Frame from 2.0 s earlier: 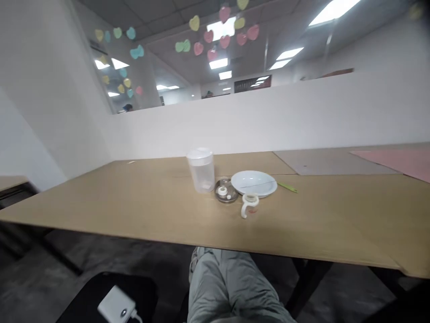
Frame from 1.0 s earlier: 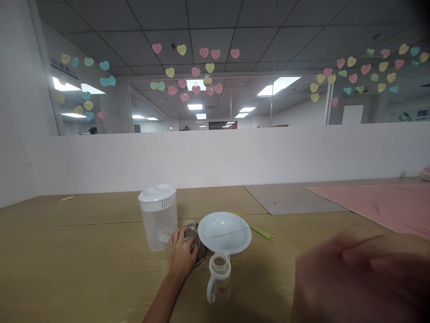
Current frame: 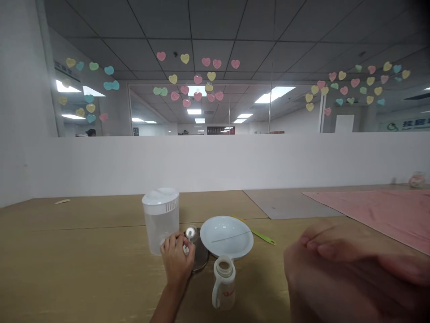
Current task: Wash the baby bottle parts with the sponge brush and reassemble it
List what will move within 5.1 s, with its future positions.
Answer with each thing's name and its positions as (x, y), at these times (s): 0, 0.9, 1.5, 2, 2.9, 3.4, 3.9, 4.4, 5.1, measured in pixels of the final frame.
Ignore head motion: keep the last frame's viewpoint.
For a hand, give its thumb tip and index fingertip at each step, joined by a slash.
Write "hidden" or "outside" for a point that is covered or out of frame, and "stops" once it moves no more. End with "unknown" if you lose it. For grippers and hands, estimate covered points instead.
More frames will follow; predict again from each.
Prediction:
clear bottle straw with round disc: hidden (187, 272) (212, 236) (212, 250) (215, 239) stops
thin wire straw brush: (230, 238) (230, 238) (230, 238) (232, 234) (236, 230) (219, 219) (223, 214) (223, 219) (220, 220)
left hand: (187, 242)/(188, 245) (193, 245)/(194, 245) (199, 245)/(202, 238) (209, 250)/(212, 240) (219, 244)/(218, 242) (219, 246)/(220, 246) (216, 245)/(217, 248) (215, 244)/(217, 249) (213, 242)/(215, 244)
right hand: (388, 269)/(358, 250) (196, 263)/(183, 244) (217, 232)/(215, 236) (220, 250)/(216, 251) (249, 236)/(249, 233) (219, 210)/(215, 212) (222, 191)/(221, 205) (219, 199)/(221, 212) (220, 200)/(222, 214)

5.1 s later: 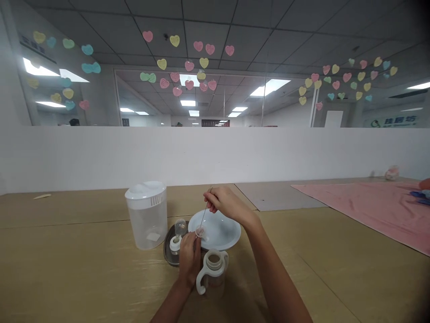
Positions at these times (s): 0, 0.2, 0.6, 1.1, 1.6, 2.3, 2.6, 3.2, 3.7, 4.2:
thin wire straw brush: (204, 214) (204, 213) (203, 216) (203, 214) (202, 218) (202, 225) (206, 218) (210, 221) (205, 223) hidden
left hand: (199, 235)/(203, 237) (199, 235)/(202, 236) (199, 235)/(202, 235) (198, 236)/(201, 232) (198, 236)/(201, 233) (196, 234)/(200, 229) (197, 233)/(200, 230) (197, 233)/(199, 229) (200, 234)/(204, 232) (201, 235)/(205, 233)
right hand: (206, 193)/(209, 207) (208, 193)/(211, 206) (203, 201)/(207, 215) (205, 196)/(210, 212) (202, 205)/(204, 217) (208, 221)/(200, 231) (215, 206)/(205, 209) (220, 207)/(211, 206) (210, 215)/(198, 220) (208, 229)/(195, 237)

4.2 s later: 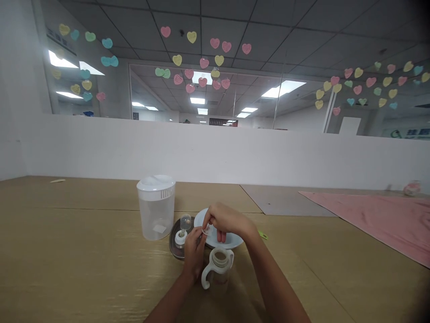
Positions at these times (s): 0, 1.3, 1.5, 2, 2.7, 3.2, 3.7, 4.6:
right hand: (216, 227)/(202, 233) (208, 227)/(199, 233) (206, 222)/(198, 228) (200, 213)/(202, 216) (201, 221)/(210, 230) (209, 226)/(207, 232) (206, 218)/(212, 228) (207, 223)/(209, 225)

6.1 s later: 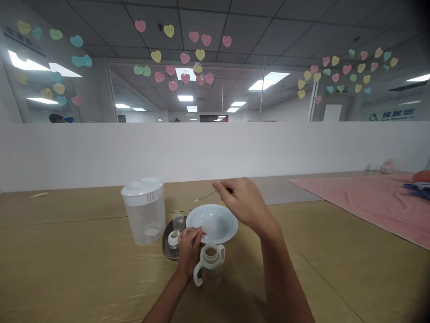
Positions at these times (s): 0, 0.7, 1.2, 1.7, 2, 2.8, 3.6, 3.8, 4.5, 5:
clear bottle straw with round disc: (202, 233) (202, 233) (194, 228) (193, 220) (204, 222) (197, 210) (197, 218) (196, 220) (205, 231) (217, 249)
thin wire straw brush: (209, 195) (217, 215) (217, 218) (216, 223) (215, 228) (215, 228) hidden hidden hidden hidden
white bottle collar with nipple: (173, 239) (173, 239) (173, 239) (173, 239) (176, 232) (177, 233) (177, 225) (178, 224) (181, 224) (195, 227)
left hand: (202, 232)/(205, 233) (202, 231)/(206, 230) (201, 230)/(204, 233) (196, 231)/(199, 228) (175, 234)/(182, 226) (174, 232)/(178, 227) (173, 224)/(175, 221) (174, 224)/(175, 220) (176, 224)/(178, 220) (190, 233)/(195, 230)
right hand: (216, 184)/(223, 204) (228, 211)/(231, 210) (199, 232)/(197, 229) (197, 230)/(195, 229) (206, 229)/(206, 227) (197, 215)/(199, 217) (199, 226)/(200, 227) (198, 228)/(199, 229) (210, 248)/(200, 233) (195, 229)/(200, 221)

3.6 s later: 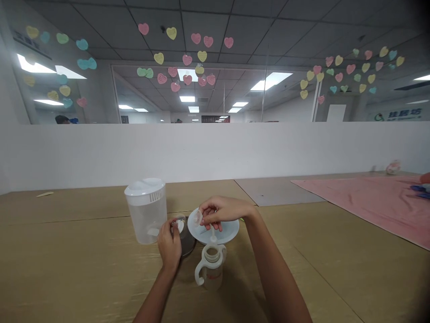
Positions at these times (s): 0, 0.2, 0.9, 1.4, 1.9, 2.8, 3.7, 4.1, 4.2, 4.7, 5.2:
clear bottle straw with round disc: (199, 218) (198, 220) (207, 231) (218, 249) stops
white bottle collar with nipple: (179, 225) (180, 224) (183, 223) (197, 227) (193, 223) (191, 223) (189, 224) (189, 224) (188, 226) (190, 227) (186, 226)
left hand: (175, 224)/(177, 221) (176, 224)/(177, 220) (178, 224)/(180, 220) (192, 233)/(196, 230) (184, 229)/(186, 229) (189, 224)/(190, 222) (187, 224)/(189, 222) (187, 224)/(188, 224) (186, 224)/(188, 224) (189, 225)/(190, 225) (185, 224)/(186, 224)
right hand: (201, 226)/(202, 227) (200, 227)/(201, 229) (212, 247)/(202, 233) (197, 229)/(202, 222) (199, 226)/(188, 220) (188, 225)/(191, 221) (187, 225)/(190, 223) (191, 225)/(189, 224) (190, 226)/(188, 224) (191, 225)/(189, 224) (187, 226)/(186, 223)

